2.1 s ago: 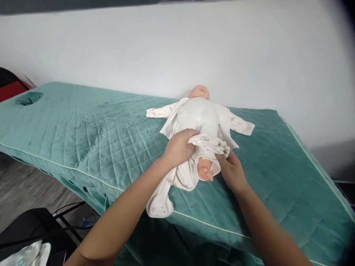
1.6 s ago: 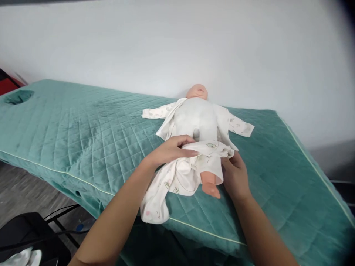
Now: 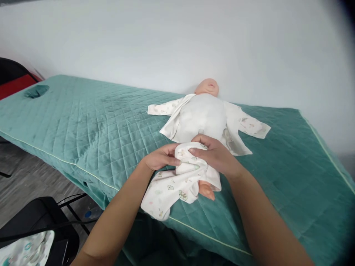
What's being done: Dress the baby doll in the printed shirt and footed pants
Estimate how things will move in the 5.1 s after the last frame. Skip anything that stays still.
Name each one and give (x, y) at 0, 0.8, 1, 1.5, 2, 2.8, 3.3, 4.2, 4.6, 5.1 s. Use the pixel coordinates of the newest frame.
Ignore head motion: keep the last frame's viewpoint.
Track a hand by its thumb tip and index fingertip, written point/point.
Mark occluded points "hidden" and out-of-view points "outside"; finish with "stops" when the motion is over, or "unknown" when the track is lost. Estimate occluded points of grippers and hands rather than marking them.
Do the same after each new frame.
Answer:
white printed baby pants: (180, 180) (187, 177) (185, 177) (187, 175) (194, 175) (196, 176) (203, 186) (193, 194) (195, 192) (184, 174)
left hand: (182, 163)/(187, 154) (187, 169)/(190, 160) (186, 160)/(189, 157) (186, 164)/(196, 152) (191, 170)/(193, 162) (188, 170)/(195, 158) (202, 175)/(197, 170) (178, 188)/(173, 191) (182, 199)/(179, 188) (171, 159)/(173, 155)
right hand: (188, 149)/(193, 150) (194, 154)/(197, 151) (189, 160)/(188, 152) (192, 157)/(190, 152) (193, 156)/(195, 149) (194, 159)/(193, 151) (194, 163)/(194, 156) (189, 173)/(193, 172) (192, 171)/(193, 171) (191, 168)/(195, 169)

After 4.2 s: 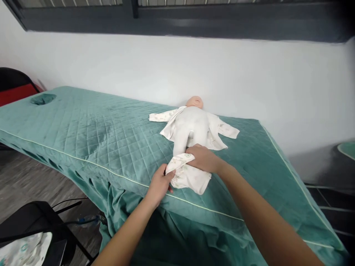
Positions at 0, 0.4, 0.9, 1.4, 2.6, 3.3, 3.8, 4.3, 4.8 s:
white printed baby pants: (187, 174) (188, 173) (180, 162) (184, 153) (189, 154) stops
left hand: (177, 169)/(173, 174) (180, 175)/(177, 170) (170, 152)/(172, 149) (173, 140)/(175, 137) (175, 153)/(174, 154) (163, 123)/(165, 125) (169, 124)/(166, 126) (176, 118)/(172, 123) (162, 112)/(159, 116)
right hand: (184, 160)/(187, 160) (187, 159)/(187, 160) (186, 157)/(189, 158) (190, 146)/(191, 146) (199, 142)/(196, 142) (221, 142)/(222, 141) (216, 135)/(217, 136) (211, 134)/(212, 134) (221, 129)/(225, 129)

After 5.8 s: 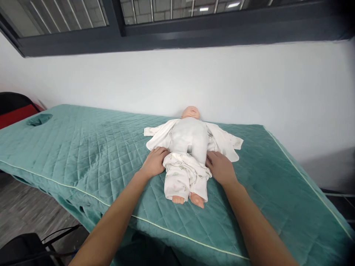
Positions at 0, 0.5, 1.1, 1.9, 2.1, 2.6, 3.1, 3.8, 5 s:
white printed baby pants: (186, 174) (185, 174) (186, 176) (184, 178) (183, 178) (184, 177) (185, 171) (184, 165) (187, 165)
left hand: (168, 160)/(171, 156) (168, 156)/(170, 155) (165, 159)/(168, 157) (169, 161)/(171, 162) (170, 165)/(172, 163) (171, 165)/(170, 163) (170, 160)/(169, 161) (172, 139)/(170, 140) (175, 146)/(175, 146)
right hand: (204, 158)/(204, 160) (205, 162)/(203, 164) (208, 165)/(207, 167) (202, 172)/(206, 171) (202, 170)/(207, 171) (204, 161)/(207, 163) (206, 146)/(210, 148) (204, 147)/(208, 149) (208, 144)/(210, 142)

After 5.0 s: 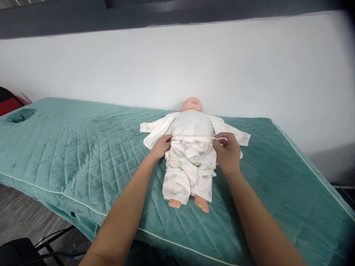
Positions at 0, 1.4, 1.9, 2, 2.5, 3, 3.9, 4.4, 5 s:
left hand: (175, 144)/(175, 144) (182, 139)/(183, 135) (178, 141)/(178, 137) (173, 140)/(173, 135) (180, 139)/(181, 136) (185, 138)/(182, 139) (177, 124)/(174, 126) unknown
right hand: (214, 142)/(216, 139) (208, 142)/(207, 139) (207, 143)/(206, 141) (207, 143)/(206, 141) (214, 139)/(215, 137) (202, 142)/(210, 144) (216, 119)/(214, 127) (212, 131)/(213, 132) (213, 138)/(211, 133)

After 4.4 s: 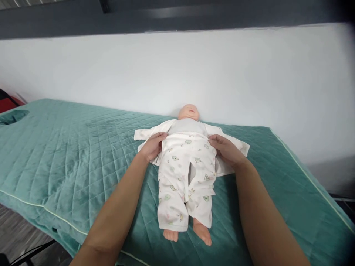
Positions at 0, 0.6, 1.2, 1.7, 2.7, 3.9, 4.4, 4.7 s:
right hand: (209, 141)/(210, 142) (210, 147)/(208, 143) (205, 150)/(205, 144) (204, 146)/(206, 139) (201, 148)/(203, 141) (201, 147)/(196, 139) (199, 144)/(197, 137) (198, 144)/(197, 138)

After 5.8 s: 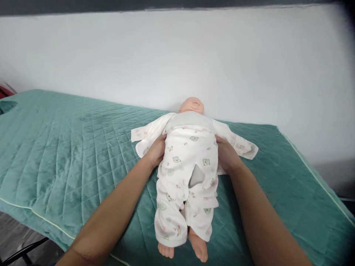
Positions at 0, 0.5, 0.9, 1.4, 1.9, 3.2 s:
white printed baby pants: (188, 182) (188, 181) (187, 183) (186, 184) (189, 182) (189, 174)
left hand: (178, 138)/(180, 136) (176, 142)/(180, 141) (176, 133)/(178, 130) (182, 136)/(179, 136) (185, 129)/(178, 131) (180, 116)/(178, 117)
right hand: (205, 141)/(201, 136) (214, 136)/(212, 138) (204, 136)/(205, 132) (196, 139)/(202, 139) (198, 126)/(204, 131) (199, 121)/(202, 128)

